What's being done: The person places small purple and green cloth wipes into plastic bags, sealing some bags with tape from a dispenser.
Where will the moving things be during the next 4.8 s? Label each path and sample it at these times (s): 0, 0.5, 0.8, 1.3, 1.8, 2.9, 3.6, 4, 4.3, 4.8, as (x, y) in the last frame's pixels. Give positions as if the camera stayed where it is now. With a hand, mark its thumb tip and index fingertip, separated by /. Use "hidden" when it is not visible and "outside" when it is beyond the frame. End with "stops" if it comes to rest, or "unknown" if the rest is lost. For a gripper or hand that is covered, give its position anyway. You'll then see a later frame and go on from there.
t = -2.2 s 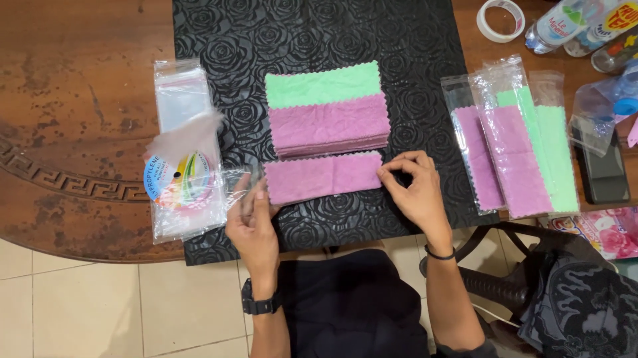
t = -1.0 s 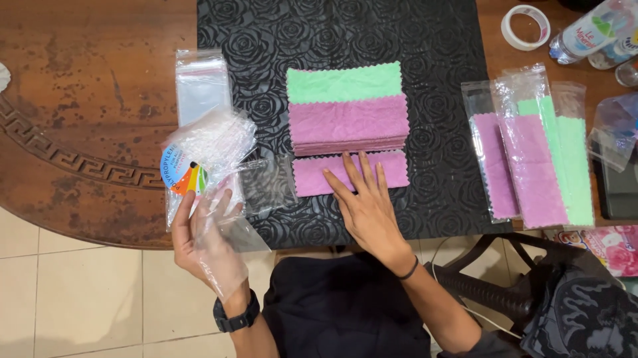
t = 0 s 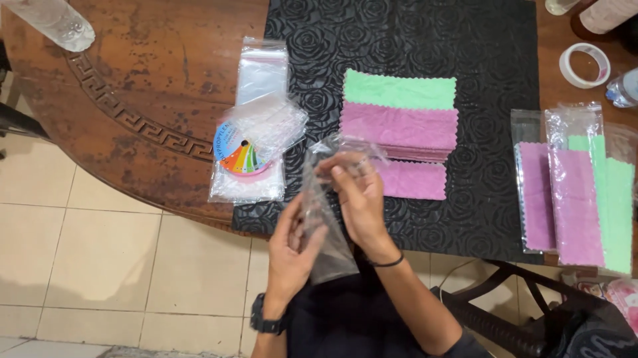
clear plastic bag: (327, 204) (316, 185) (310, 185) (309, 190) (312, 194) (282, 114) (259, 118) hidden hidden hidden
pink ribbon spool with colorful label: (245, 145) (245, 145) (245, 145) (245, 145) (245, 145) (229, 138) (223, 138) (235, 142) stops
left hand: (326, 228)/(302, 193) (251, 172)/(224, 135) (273, 160)/(257, 101) (278, 135)/(238, 73) (254, 102)/(220, 53) (248, 167)/(221, 119) (236, 169)/(205, 115) (246, 176)/(211, 117) (247, 179)/(217, 117) (241, 149)/(203, 109)
right hand: (334, 165)/(334, 156) (315, 170)/(317, 162) (313, 175)/(315, 169) (309, 171)/(309, 168) (306, 163)/(310, 159) (277, 83)/(279, 83) (245, 95)/(263, 90) (261, 113)/(272, 92) (257, 111)/(269, 99) (345, 212)/(343, 199)

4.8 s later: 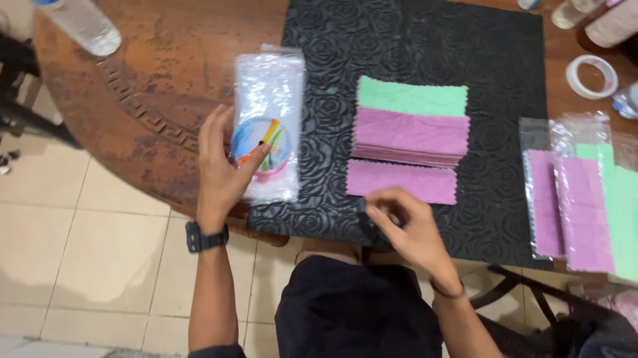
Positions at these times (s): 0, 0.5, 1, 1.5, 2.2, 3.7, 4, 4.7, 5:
pink cloth wipe: (543, 203) (543, 203) (543, 203) (545, 193) (579, 192) (422, 172) (423, 178) (391, 185) (398, 182)
clear plastic bag: (541, 189) (541, 189) (541, 189) (544, 177) (597, 176) (443, 178) (442, 183) (372, 181) (367, 176)
left hand: (268, 149)/(233, 110) (514, 189)/(514, 181) (548, 189)/(541, 157) (534, 172)/(523, 116) (595, 186)/(588, 106) (423, 180)/(421, 151) (441, 185)/(437, 150) (358, 186)/(349, 168) (335, 175)/(326, 157)
right hand: (366, 211)/(364, 199) (517, 273)/(518, 266) (549, 294)/(548, 286) (544, 274)/(542, 266) (611, 223)/(635, 201) (537, 203)/(538, 190) (511, 203)/(511, 196) (460, 191)/(460, 186) (461, 183)/(463, 181)

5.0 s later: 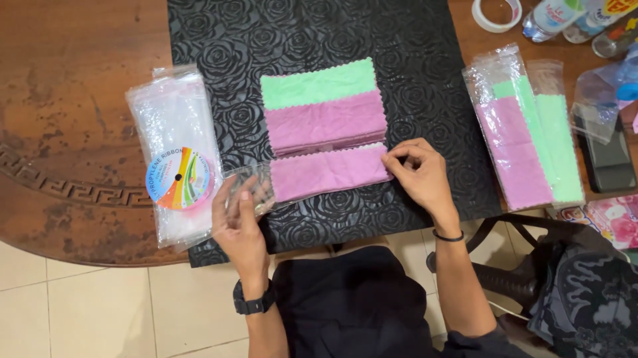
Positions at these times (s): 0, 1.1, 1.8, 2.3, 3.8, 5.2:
pink ribbon spool with colorful label: (178, 177) (178, 177) (178, 177) (178, 177) (169, 175) (135, 167)
clear plastic bag: (284, 182) (216, 227) (241, 212) (250, 177) (200, 144) (170, 160)
left hand: (246, 193)/(233, 176) (163, 235)/(149, 222) (201, 222)/(191, 210) (271, 244)/(238, 216) (179, 212)/(109, 152) (141, 196)/(90, 159)
right hand: (385, 158)/(387, 155) (319, 191)/(310, 186) (255, 242)/(259, 201) (254, 148)/(252, 144) (173, 135)/(174, 130) (190, 194)/(185, 189)

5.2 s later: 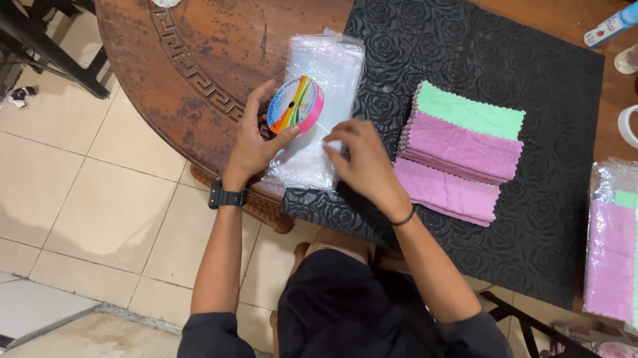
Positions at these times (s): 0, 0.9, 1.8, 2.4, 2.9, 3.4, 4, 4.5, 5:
pink ribbon spool with colorful label: (293, 105) (304, 114) (307, 119) stops
pink cloth wipe: (610, 260) (610, 260) (610, 260) (610, 260) (610, 260) (620, 269) (547, 213) (416, 184) (399, 178)
clear plastic bag: (611, 241) (611, 241) (611, 241) (611, 241) (611, 241) (626, 250) (574, 219) (436, 190) (417, 186)
left hand: (302, 133)/(272, 81) (319, 140)/(287, 89) (321, 154)/(296, 93) (339, 125)/(321, 103) unknown
right hand: (327, 151)/(324, 145) (288, 188)/(294, 168) (294, 206)/(292, 182) (519, 228)/(526, 218) (626, 232)/outside outside (604, 241)/(622, 213) (502, 229)/(516, 220) (531, 229)/(537, 218)

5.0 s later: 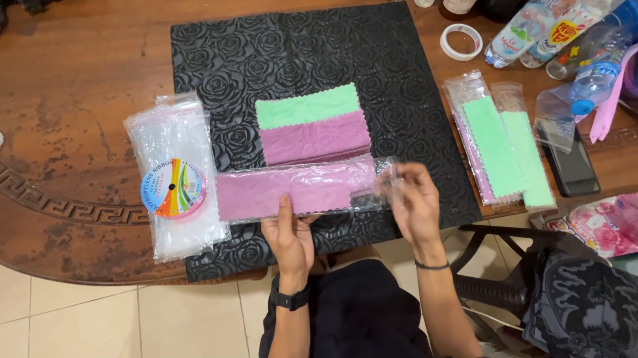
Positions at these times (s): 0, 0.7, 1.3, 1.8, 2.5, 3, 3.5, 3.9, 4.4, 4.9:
pink cloth wipe: (284, 192) (312, 180) (281, 191) (283, 191) (281, 193) (290, 192) (297, 192) (319, 184) (328, 180) (328, 177)
clear plastic bag: (303, 190) (336, 178) (303, 189) (306, 189) (304, 190) (305, 191) (301, 190) (294, 186) (257, 194) (232, 210)
left hand: (285, 208)/(284, 198) (306, 213)/(268, 180) (281, 194)/(257, 179) (284, 194)/(259, 177) (279, 194)/(259, 181) (297, 195)/(271, 181) (283, 196)/(262, 186) (254, 195)/(228, 188) (207, 208)/(178, 202) (170, 233)/(138, 234)
right hand: (401, 180)/(401, 168) (377, 179)/(382, 175) (412, 180)/(426, 173) (444, 332)/(433, 334) (404, 188)/(401, 194) (361, 193)/(359, 182) (361, 192)/(362, 184) (372, 169)/(373, 165) (381, 168)/(380, 166) (317, 203)/(312, 179)

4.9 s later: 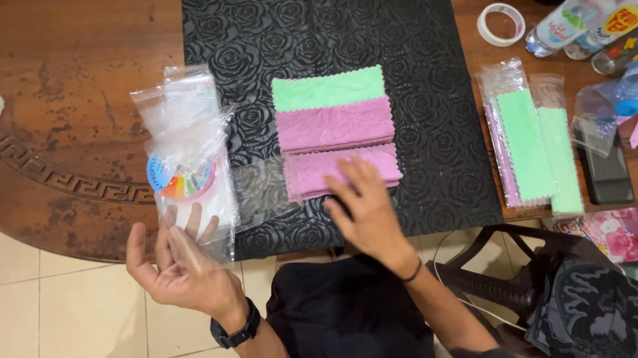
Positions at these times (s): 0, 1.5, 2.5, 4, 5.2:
pink ribbon spool with colorful label: (180, 169) (180, 169) (164, 167) (178, 177) (178, 177)
clear plastic bag: (239, 204) (235, 155) (210, 161) hidden hidden
left hand: (173, 228)/(139, 228) (261, 274)/(243, 251) (175, 202)/(137, 155) (127, 187)/(108, 158) (191, 175)/(188, 157)
right hand: (329, 199)/(326, 174) (237, 149)/(243, 120) (211, 158)/(211, 151) (256, 212)/(242, 213) (539, 118)/(551, 108)

